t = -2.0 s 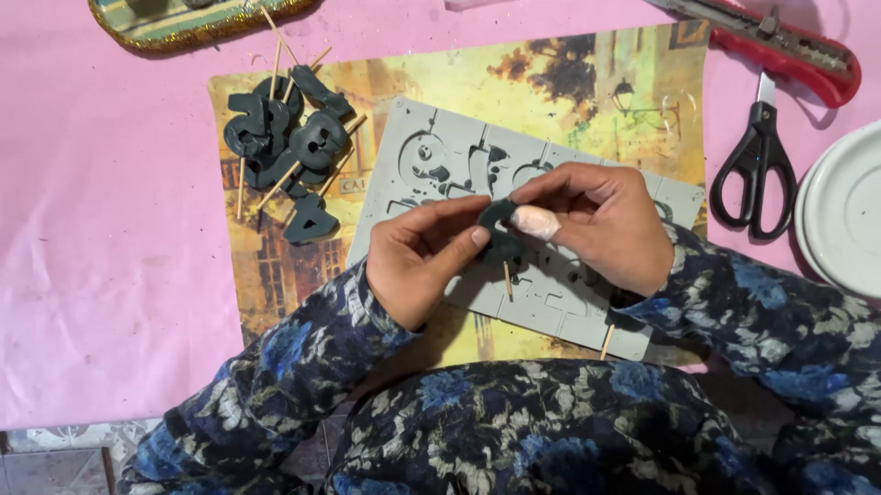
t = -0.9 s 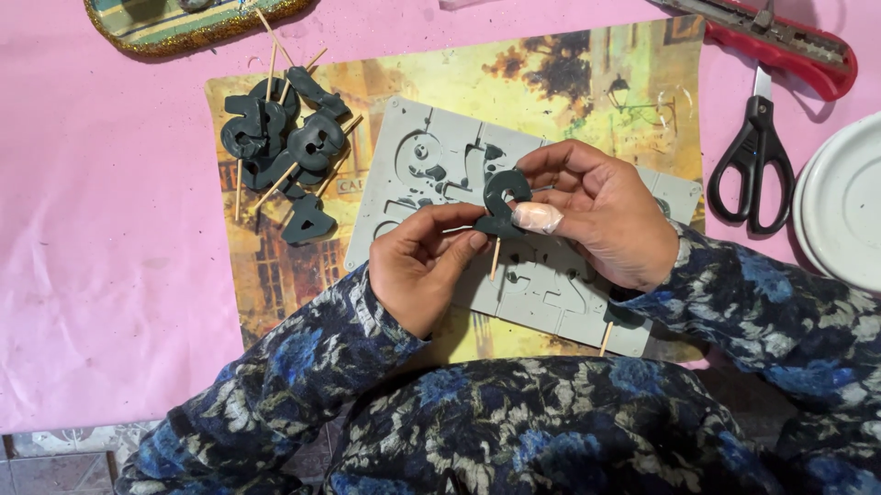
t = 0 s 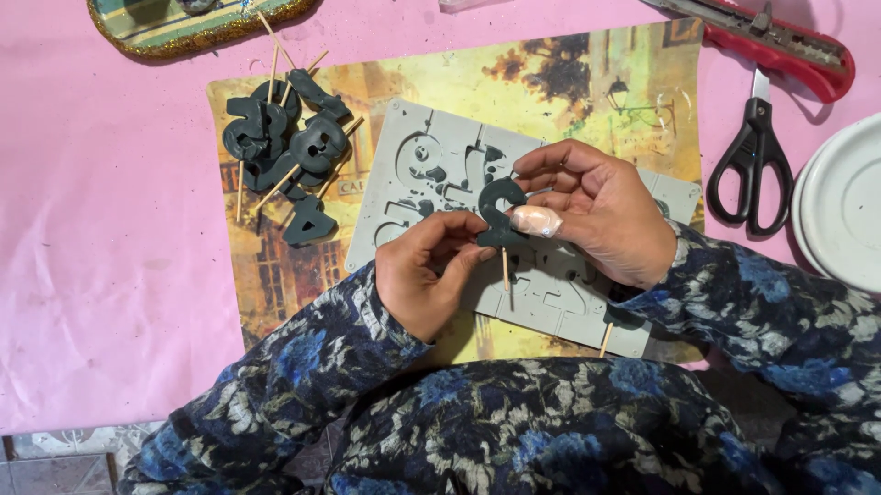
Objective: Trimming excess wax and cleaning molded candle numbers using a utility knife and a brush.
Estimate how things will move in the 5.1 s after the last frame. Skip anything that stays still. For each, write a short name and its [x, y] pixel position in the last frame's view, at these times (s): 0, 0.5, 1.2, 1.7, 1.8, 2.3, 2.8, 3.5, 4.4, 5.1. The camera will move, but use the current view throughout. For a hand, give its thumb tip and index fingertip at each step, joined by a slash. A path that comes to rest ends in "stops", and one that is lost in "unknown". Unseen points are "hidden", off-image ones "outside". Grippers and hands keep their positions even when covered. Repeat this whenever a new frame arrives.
dark green number 2 candle: [498, 214] [500, 218] [493, 243] [491, 244] [491, 244] [361, 147] [290, 142] [297, 136] stops
dark green number 1 candle: [624, 315] [624, 315] [624, 315] [624, 315] [624, 315] [624, 315] [624, 315] [624, 315] [624, 315] [631, 288]
gray silicone number mold: [523, 232] [523, 232] [523, 232] [523, 232] [523, 232] [523, 232] [523, 232] [523, 232] [512, 218] [509, 217]
left hand: [488, 243]/[480, 224] [484, 246]/[485, 230] [483, 241]/[477, 220] [476, 231]/[468, 213] [475, 231]/[467, 213] [370, 130]/[350, 108] [278, 122]/[276, 122] [341, 230]/[352, 223] [602, 312]/[596, 317] [582, 296]/[580, 285]
right hand: [520, 220]/[519, 166] [519, 231]/[517, 171] [509, 257]/[518, 198] [521, 248]/[531, 217] [532, 249]/[529, 229] [525, 245]/[518, 221] [520, 260]/[514, 229] [640, 234]/[639, 181] [681, 277]/[675, 249] [646, 311]/[632, 259]

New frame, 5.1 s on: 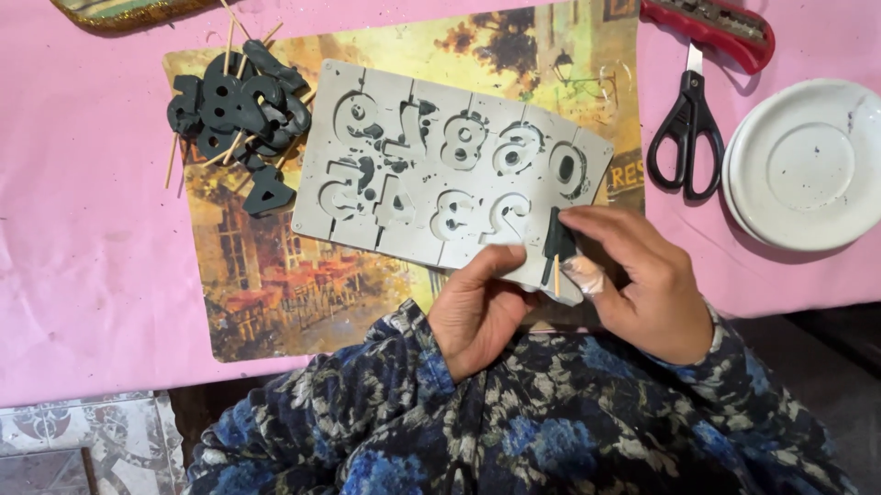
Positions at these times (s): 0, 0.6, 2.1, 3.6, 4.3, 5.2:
dark green number 1 candle: [559, 237] [558, 250] [567, 238] [458, 183] [455, 169] [306, 192]
left hand: [523, 253]/[523, 244] [541, 256]/[517, 235] [538, 255]/[505, 222] [473, 223]/[466, 198] [450, 191]/[453, 185] [308, 211]/[301, 194]
right hand: [578, 262]/[564, 213] [583, 250]/[567, 215] [565, 244]/[566, 214] [480, 176]/[467, 138] [465, 184]/[459, 151] [628, 218]/[639, 185]

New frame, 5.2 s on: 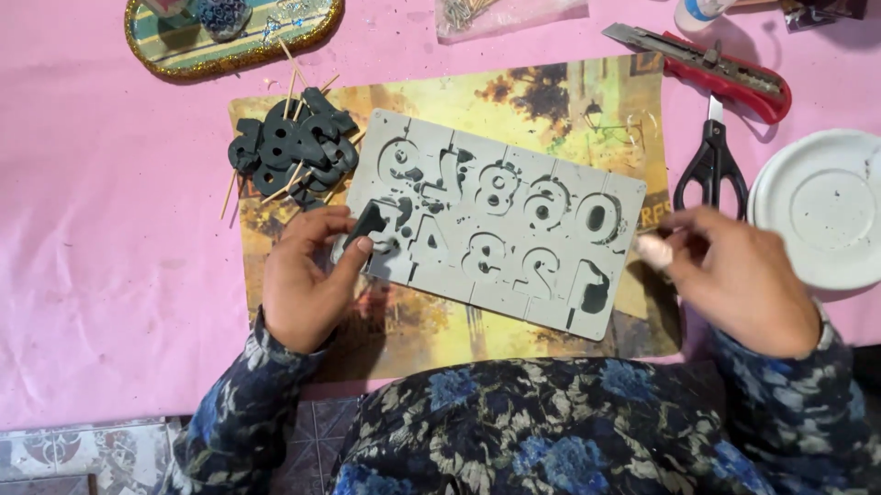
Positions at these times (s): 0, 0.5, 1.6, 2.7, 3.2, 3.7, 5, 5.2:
dark green number 1 candle: [368, 224] [392, 217] [388, 252] [498, 289] [489, 270] [482, 252] [555, 183] [541, 213]
gray silicone number mold: [493, 223] [497, 228] [514, 226] [504, 237] stops
wooden toothpick: hidden hidden hidden hidden [529, 154] [505, 220] [552, 241] [546, 269]
left hand: [364, 242]/[356, 226] [383, 231]/[379, 216] [376, 261]/[374, 259] [485, 292]/[490, 288] [477, 278]/[479, 269] [469, 270]/[471, 251] [518, 235]/[510, 162] [451, 125]/[452, 121]
right hand: [660, 254]/[669, 223] [622, 262]/[625, 219] [634, 199]/[641, 168] [475, 127]/[456, 140] [502, 156]/[496, 162] [510, 227]/[496, 211] [571, 201]/[533, 205] [555, 227]/[523, 234]

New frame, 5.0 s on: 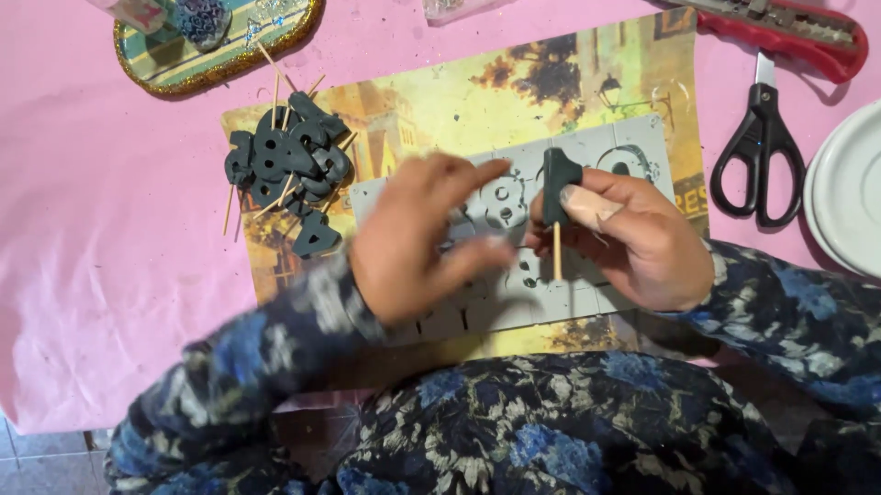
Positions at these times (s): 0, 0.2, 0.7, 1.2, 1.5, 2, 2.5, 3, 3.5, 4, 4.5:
dark green number 1 candle: [559, 184] [545, 218] [541, 240] [540, 238] [537, 241] [537, 236] [557, 201] [564, 193] [559, 195] [553, 190] [529, 221]
wooden toothpick: [557, 252] [553, 281] [550, 301] [549, 298] [548, 301] [547, 296] [558, 265] [562, 257] [558, 256] [543, 251] [515, 273]
left hand: [513, 253]/[504, 165] [447, 118]/[448, 113] [445, 106]/[443, 107] [450, 96]/[456, 103] [466, 112]/[435, 75] [423, 61]/[438, 63] [434, 144]/[453, 159] [419, 73]/[418, 92] [411, 64]/[420, 70] [486, 254]/[506, 222] [486, 234]/[496, 195]
right hand: [577, 205]/[536, 210] [561, 234]/[526, 241] [550, 253]/[520, 267] [550, 248]/[522, 260] [547, 251]/[521, 267] [544, 247]/[521, 264] [563, 217]/[534, 229] [567, 208]/[541, 223] [561, 210]/[535, 222] [550, 205]/[525, 215] [514, 243]/[510, 240]

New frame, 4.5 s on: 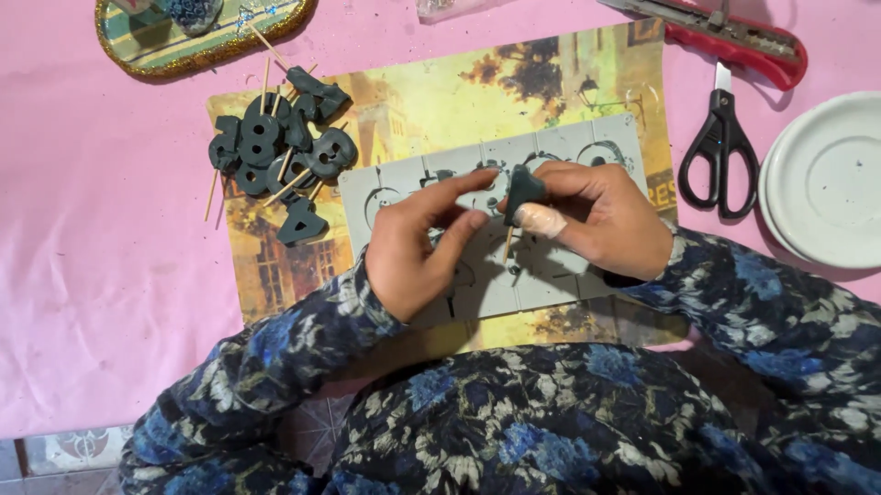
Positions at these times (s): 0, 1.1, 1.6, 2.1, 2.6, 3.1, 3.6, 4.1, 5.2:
dark green number 1 candle: [522, 194] [471, 216] [476, 212] [481, 220] stops
red utility knife: [721, 36] [723, 40] [567, 205] [554, 222] [556, 222] [552, 228] [556, 223] [551, 229] [557, 223]
wooden toothpick: [508, 245] [487, 274] [467, 271] stops
left hand: [480, 208]/[491, 170] [466, 239]/[472, 183] [462, 227]/[481, 173] [468, 227]/[488, 186] stops
right hand: [508, 215]/[503, 213] [720, 75]/[742, 34] [551, 242]/[547, 236] [533, 236]/[568, 236] [530, 234]/[569, 226] [530, 242]/[570, 238] stops

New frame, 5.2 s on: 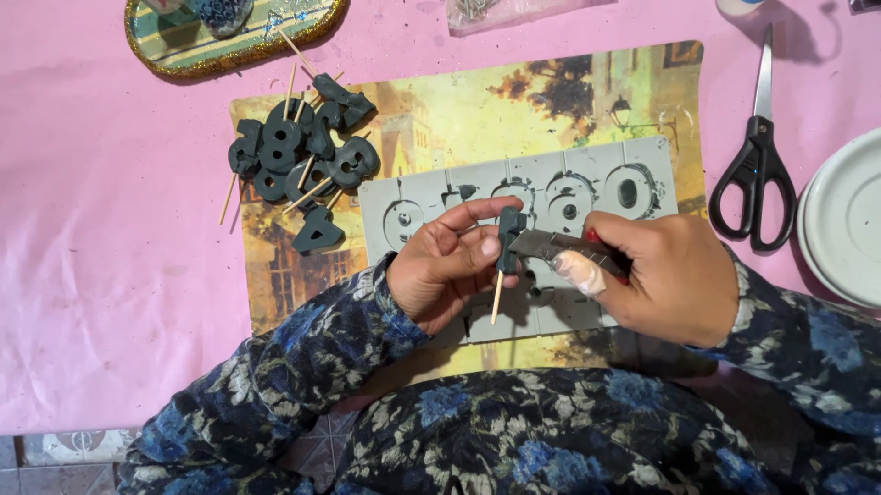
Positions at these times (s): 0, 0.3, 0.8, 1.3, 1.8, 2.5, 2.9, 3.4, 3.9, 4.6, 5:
dark green number 1 candle: [509, 239] [510, 241] [496, 233] [496, 234] [498, 237] [494, 234] [495, 233] [494, 230] [494, 231] [509, 251] [505, 254]
red utility knife: [595, 250] [592, 252] [603, 247] [605, 248] [603, 245] [602, 245] [602, 244] [599, 252] [599, 251] [610, 237] [610, 232]
wooden toothpick: [497, 297] [499, 297] [522, 286] [523, 251] [525, 251] [523, 245] [524, 244] [524, 242] [524, 242] [533, 214] [514, 197]
left hand: [498, 246]/[515, 205] [498, 247]/[518, 208] [487, 243]/[487, 213] [488, 246]/[503, 216] [492, 249]/[510, 221] [487, 244]/[505, 220] [490, 244]/[504, 220] [488, 239]/[502, 218] [489, 240]/[504, 217] [501, 262]/[522, 225] [500, 257]/[520, 214]
right hand: [565, 263]/[606, 261] [560, 266]/[606, 256] [574, 270]/[604, 263] [572, 266]/[609, 261] [572, 257]/[610, 253] [569, 257]/[614, 252] [571, 258]/[618, 253] [568, 266]/[616, 260] [567, 261]/[622, 260] [579, 252]/[611, 246] [580, 245]/[605, 238]

